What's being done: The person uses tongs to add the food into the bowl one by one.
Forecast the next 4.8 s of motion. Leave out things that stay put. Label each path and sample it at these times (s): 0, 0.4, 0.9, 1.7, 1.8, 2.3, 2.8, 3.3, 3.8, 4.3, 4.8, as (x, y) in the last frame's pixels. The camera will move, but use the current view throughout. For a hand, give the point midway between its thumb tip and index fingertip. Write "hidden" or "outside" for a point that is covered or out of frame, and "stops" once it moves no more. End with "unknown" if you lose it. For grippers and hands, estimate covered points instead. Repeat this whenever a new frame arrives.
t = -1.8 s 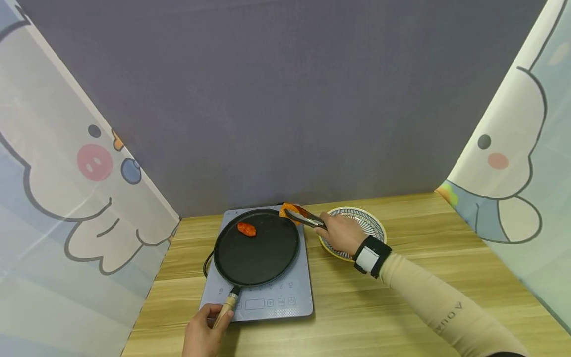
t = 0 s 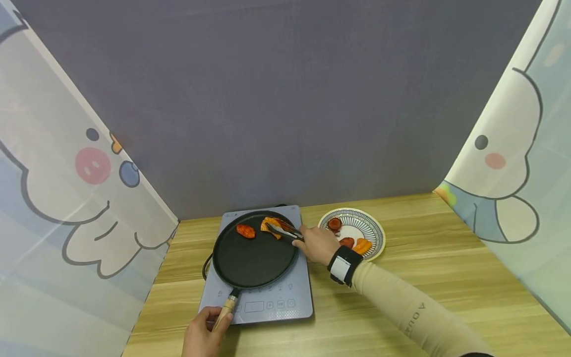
metal tongs with black tips: (286, 230) (285, 231) (285, 232) (286, 233) (285, 232) (286, 233) (288, 236) (292, 235) (298, 232) (302, 230) (308, 228)
right hand: (297, 243) (295, 243) (293, 243) (297, 244) (297, 244) (296, 244) (297, 246) (300, 245) (307, 243) (313, 242) (317, 240)

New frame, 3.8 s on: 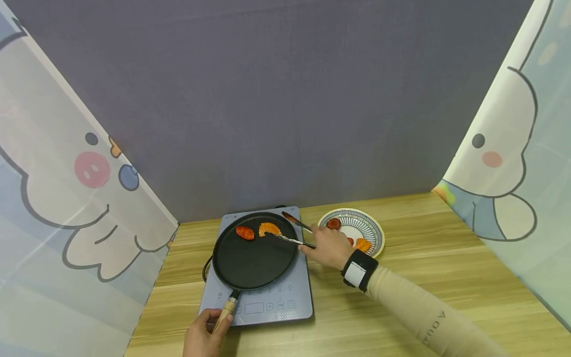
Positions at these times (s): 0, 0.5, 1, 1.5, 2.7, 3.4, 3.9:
metal tongs with black tips: (297, 233) (301, 231) (307, 228) (312, 226) (325, 230) (339, 233) (343, 234)
right hand: (306, 244) (312, 243) (316, 241) (322, 240) (337, 249) (351, 246) (359, 246)

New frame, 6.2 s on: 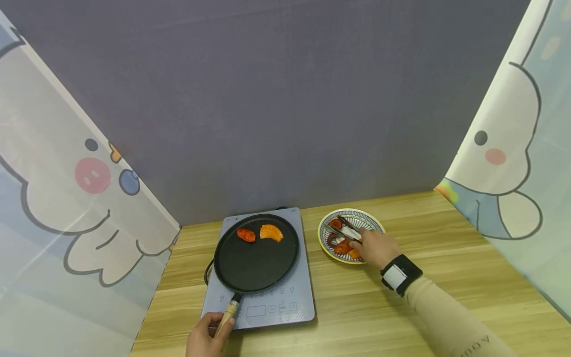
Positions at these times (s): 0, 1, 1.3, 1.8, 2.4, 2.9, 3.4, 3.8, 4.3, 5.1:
metal tongs with black tips: (348, 233) (352, 232) (352, 232) (352, 233) (352, 233) (353, 233) (352, 229) (347, 227) (340, 226) (324, 225)
round red food piece: (336, 224) (340, 222) (341, 222) (340, 222) (341, 222) (341, 222) (339, 219) (334, 216) (327, 216) (310, 217)
right hand: (360, 243) (365, 244) (366, 244) (365, 245) (365, 244) (366, 243) (365, 241) (359, 239) (352, 237) (337, 239)

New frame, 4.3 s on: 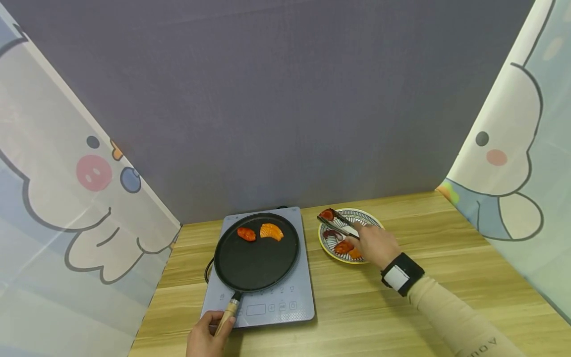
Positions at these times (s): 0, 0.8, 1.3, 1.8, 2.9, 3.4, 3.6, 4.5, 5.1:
metal tongs with black tips: (340, 225) (324, 225) (313, 226) (306, 229) (285, 241) (272, 246) (266, 248) (252, 252) (251, 253)
round red food piece: (327, 215) (311, 216) (299, 218) (292, 221) (267, 232) (254, 238) (250, 242) (237, 247) (236, 249)
right hand: (352, 237) (338, 239) (327, 241) (319, 245) (294, 253) (281, 256) (277, 258) (261, 263) (259, 263)

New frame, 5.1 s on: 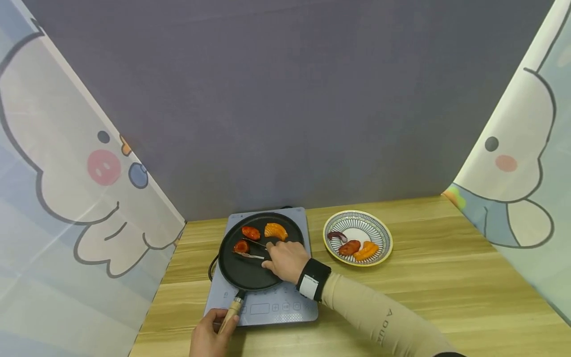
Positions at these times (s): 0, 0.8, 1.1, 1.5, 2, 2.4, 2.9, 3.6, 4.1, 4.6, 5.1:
metal tongs with black tips: (255, 252) (254, 252) (254, 252) (254, 252) (254, 253) (259, 250) (267, 249) (279, 243) (287, 242) (299, 242) (311, 235)
right hand: (263, 262) (262, 263) (263, 263) (263, 263) (265, 260) (269, 257) (279, 258) (292, 253) (301, 254) (313, 253) (326, 250)

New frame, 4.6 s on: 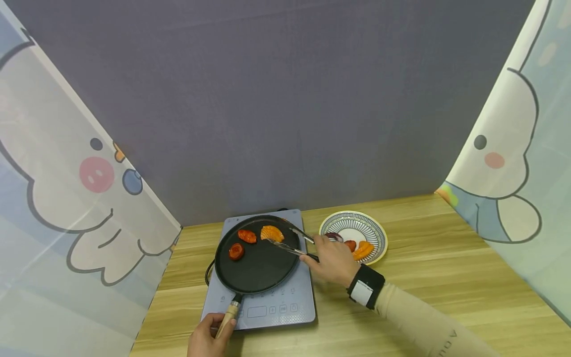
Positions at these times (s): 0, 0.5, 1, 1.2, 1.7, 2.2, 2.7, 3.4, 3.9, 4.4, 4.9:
metal tongs with black tips: (295, 243) (307, 236) (319, 232) (324, 231) (331, 232) (337, 232) (343, 233) (352, 238) stops
right hand: (309, 254) (322, 251) (335, 249) (339, 247) (345, 247) (352, 247) (360, 249) (367, 253) stops

